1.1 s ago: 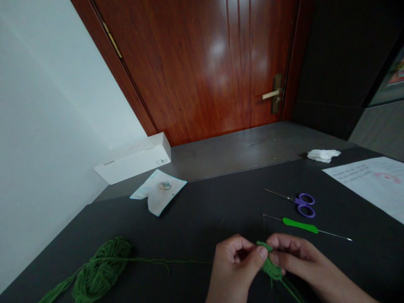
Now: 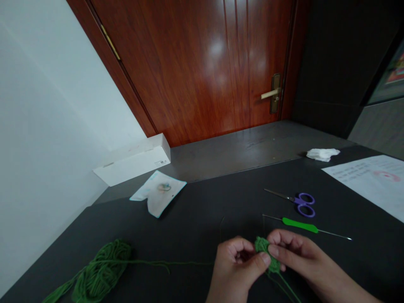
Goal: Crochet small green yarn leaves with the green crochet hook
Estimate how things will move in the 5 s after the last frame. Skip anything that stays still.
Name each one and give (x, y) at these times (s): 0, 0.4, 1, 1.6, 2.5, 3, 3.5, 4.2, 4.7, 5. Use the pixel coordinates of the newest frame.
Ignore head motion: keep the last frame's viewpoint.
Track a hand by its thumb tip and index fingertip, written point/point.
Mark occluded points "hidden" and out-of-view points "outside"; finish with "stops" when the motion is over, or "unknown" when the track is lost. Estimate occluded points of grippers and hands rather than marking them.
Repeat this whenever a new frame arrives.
green crocheted leaf: (267, 254) (256, 238) (255, 234) (253, 244) (234, 221) (232, 222) (236, 212) (233, 207) (235, 201) (239, 193)
left hand: (270, 255)/(261, 264) (256, 239)/(255, 250) (241, 227)/(246, 234) (245, 229)/(245, 242) (243, 229)/(242, 228) (235, 226)/(234, 232) (237, 226)/(242, 230) (239, 227)/(242, 227) (242, 232)/(244, 229) (234, 227)/(234, 218)
right hand: (267, 247)/(273, 261) (268, 243)/(265, 257) (263, 246)/(264, 257) (262, 257)/(266, 270) (262, 242)/(250, 236) (231, 210)/(231, 216) (238, 195)/(232, 200) (231, 209)/(237, 218) (234, 204)/(240, 212) (238, 195)/(244, 205)

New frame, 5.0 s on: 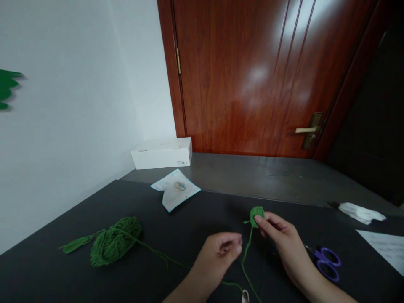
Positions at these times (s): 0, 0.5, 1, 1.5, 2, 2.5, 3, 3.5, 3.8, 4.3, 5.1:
green crocheted leaf: (256, 216) (246, 228) (246, 231) (237, 235) (239, 240) (234, 236) (237, 240) (240, 241) (236, 236) (235, 234) (231, 234)
left hand: (244, 247)/(244, 239) (239, 244)/(244, 246) (242, 249)/(244, 245) (235, 233)/(237, 234) (232, 228)/(238, 225) (237, 237)/(232, 220) (242, 246)/(234, 218) (244, 246)/(236, 222) (238, 242)/(233, 219) (235, 237)/(228, 217) (234, 235)/(229, 219)
right hand: (256, 218)/(259, 230) (245, 231)/(247, 243) (244, 234)/(246, 246) (250, 230)/(237, 238) (244, 243)/(244, 252) (246, 243)/(243, 252) (248, 240)/(247, 252) (247, 234)/(250, 244) (245, 242)/(251, 252) (246, 257)/(242, 259) (285, 229)/(281, 220)

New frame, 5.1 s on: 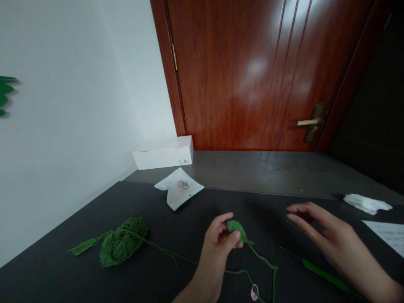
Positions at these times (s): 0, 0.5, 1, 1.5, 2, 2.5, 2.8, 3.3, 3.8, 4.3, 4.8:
green crocheted leaf: (237, 231) (237, 228) (243, 235) (244, 233) (252, 241) (255, 248) (258, 249) (259, 250) (258, 249) (271, 263) (266, 260)
purple-handled scissors: (324, 246) (324, 246) (308, 244) (291, 242) (291, 254) (286, 258) (285, 260) (286, 260) (294, 247) (292, 247) (292, 267)
left hand: (240, 231)/(234, 216) (238, 226)/(233, 215) (241, 231)/(247, 225) (245, 241)/(248, 224) (254, 251)/(256, 228) (264, 268)/(261, 232) (265, 271)/(263, 233) (265, 270)/(262, 232) (266, 269)/(262, 233) (277, 286)/(276, 247) (269, 279)/(274, 243)
right hand: (292, 224)/(287, 214) (332, 249)/(324, 243) unknown

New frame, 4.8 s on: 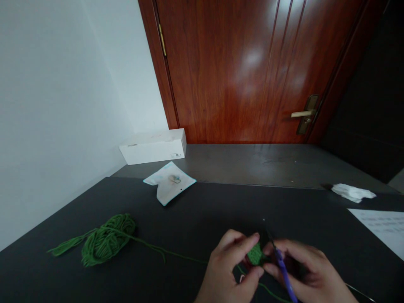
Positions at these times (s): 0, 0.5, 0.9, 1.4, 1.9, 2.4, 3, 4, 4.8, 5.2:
green crocheted leaf: (254, 253) (255, 254) (254, 252) (257, 257) (261, 260) (260, 260) (265, 267) (268, 273) (251, 250) (249, 251)
purple-handled scissors: (280, 260) (283, 253) (289, 262) (286, 263) (284, 253) (279, 226) (268, 217) (264, 219) (261, 218) (261, 218)
left hand: (257, 273)/(263, 236) (255, 270)/(261, 234) (254, 269)/(259, 233) (257, 277)/(267, 239) (265, 276)/(261, 241) (265, 280)/(260, 239) (264, 289)/(268, 243) (255, 284)/(270, 256) (252, 269)/(251, 228) (254, 269)/(249, 229)
right hand: (268, 268)/(266, 262) (267, 254)/(270, 264) (270, 264)/(269, 260) (269, 261)/(272, 271) (269, 260)/(269, 268) (277, 234)/(270, 221) (267, 220)/(265, 217) (265, 221)/(262, 216) (266, 255)/(262, 254) (265, 261)/(272, 277)

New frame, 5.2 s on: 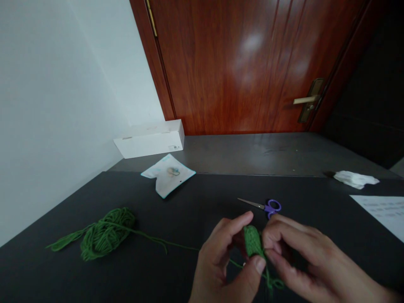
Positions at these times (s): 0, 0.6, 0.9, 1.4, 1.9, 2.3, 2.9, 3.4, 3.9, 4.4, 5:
green crocheted leaf: (254, 242) (251, 238) (247, 234) (252, 238) (252, 239) (251, 237) (247, 230) (249, 232) (246, 226) (252, 233) (258, 230)
left hand: (259, 261)/(253, 220) (258, 253)/(247, 214) (255, 251)/(243, 212) (254, 253)/(244, 215) (255, 253)/(243, 214) (255, 253)/(242, 214) (248, 241)/(237, 209) (250, 244)/(240, 212) (250, 241)/(238, 209) (250, 240)/(240, 209) (252, 249)/(254, 235)
right hand: (271, 252)/(279, 269) (260, 246)/(266, 259) (267, 254)/(263, 253) (274, 252)/(274, 271) (274, 252)/(274, 267) (268, 246)/(266, 259) (267, 236)/(267, 248) (262, 245)/(264, 257) (270, 253)/(248, 247) (262, 231)/(257, 226) (259, 235)/(269, 250)

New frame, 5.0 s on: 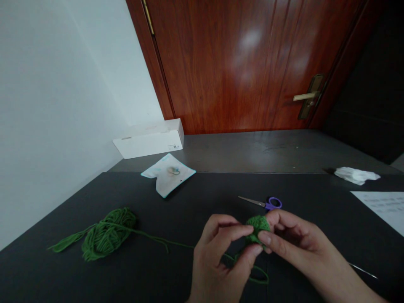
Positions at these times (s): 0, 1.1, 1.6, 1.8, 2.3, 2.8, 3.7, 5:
green crocheted leaf: (258, 228) (257, 232) (258, 231) (259, 228) (257, 226) (256, 226) (244, 216) (255, 224)
left hand: (253, 247)/(254, 233) (240, 244)/(250, 251) (241, 251)/(248, 255) (243, 250)/(248, 239) (244, 242)/(253, 232) (255, 237)/(254, 239) (241, 224)/(241, 225) (257, 238)/(249, 239)
right hand: (259, 233)/(270, 248) (263, 235)/(266, 248) (265, 234)/(266, 245) (266, 226)/(267, 239) (267, 227)/(268, 239) (260, 216)/(264, 236) (258, 209)/(250, 210) (255, 205)/(260, 222)

